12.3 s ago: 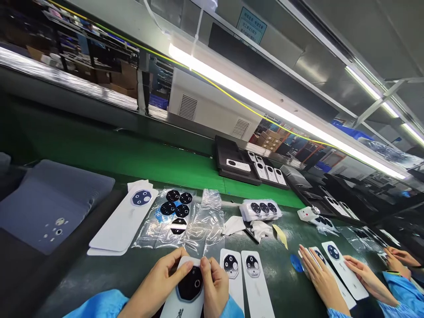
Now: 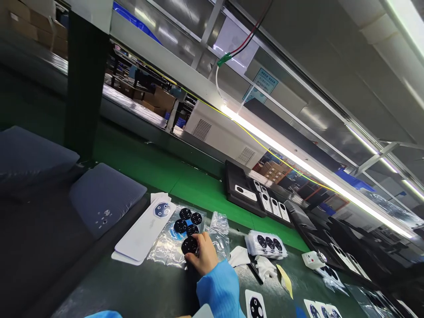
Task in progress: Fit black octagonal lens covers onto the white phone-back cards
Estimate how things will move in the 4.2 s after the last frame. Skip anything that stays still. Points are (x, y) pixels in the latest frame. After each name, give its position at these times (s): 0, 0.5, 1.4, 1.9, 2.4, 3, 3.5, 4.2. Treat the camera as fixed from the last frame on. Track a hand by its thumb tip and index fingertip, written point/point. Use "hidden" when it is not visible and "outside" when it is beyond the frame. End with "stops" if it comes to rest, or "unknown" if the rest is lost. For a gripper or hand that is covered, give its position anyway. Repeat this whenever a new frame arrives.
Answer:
black octagonal lens cover: (189, 246) (189, 247) (239, 261) (238, 262) (236, 261) stops
right hand: (187, 256)/(188, 238) (187, 258)/(189, 238) (237, 271)/(241, 252) (237, 271)/(242, 252) (236, 272)/(239, 253) (236, 273)/(237, 254) (236, 268)/(237, 253) (235, 268)/(236, 254)

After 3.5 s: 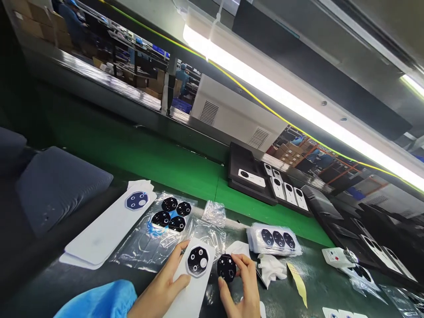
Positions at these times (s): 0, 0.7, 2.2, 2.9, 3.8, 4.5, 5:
white phone-back card: (190, 282) (190, 281) (189, 279) (192, 287) (191, 290) stops
black octagonal lens cover: (227, 268) (226, 268) (227, 265) (201, 269) stops
left hand: (191, 271)/(190, 238) (188, 271)/(190, 238) (189, 273)/(191, 238) (188, 283)/(197, 247) (187, 283)/(196, 250) (189, 284)/(195, 250) (187, 277)/(194, 247)
right hand: (227, 276)/(230, 257) (226, 275)/(229, 257) (227, 273)/(230, 256) (202, 282)/(204, 256) (200, 283)/(202, 256) (199, 286)/(201, 260) (202, 284)/(203, 259)

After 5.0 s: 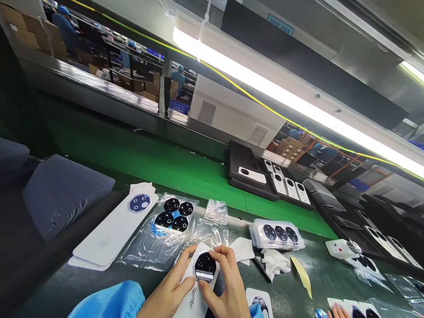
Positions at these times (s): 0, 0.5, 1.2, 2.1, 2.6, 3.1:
white phone-back card: (196, 286) (195, 288) (193, 289) (188, 292) (188, 290) (186, 293)
left hand: (192, 274)/(197, 245) (191, 275)/(196, 244) (193, 262)/(199, 247) (199, 254)/(199, 257) (199, 251)/(198, 254) (208, 275)/(203, 256)
right hand: (207, 279)/(207, 255) (207, 280)/(207, 255) (202, 282)/(204, 257) (193, 285)/(202, 255) (217, 261)/(210, 252) (216, 262)/(212, 254)

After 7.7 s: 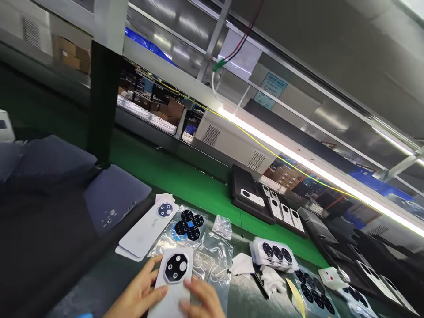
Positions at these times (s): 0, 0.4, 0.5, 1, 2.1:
white phone-back card: (170, 287) (160, 278) (161, 279) (160, 280) (163, 282)
black octagonal lens cover: (193, 233) (193, 231) (192, 231) (193, 230) (204, 224)
left hand: (169, 278)/(173, 253) (160, 270)/(159, 249) (160, 273)/(160, 250) (162, 273)/(164, 246) (170, 270)/(167, 242)
right hand: (183, 299)/(180, 275) (189, 241)/(193, 227) (189, 234)/(193, 226) (189, 237)/(191, 225) (203, 232)/(203, 219)

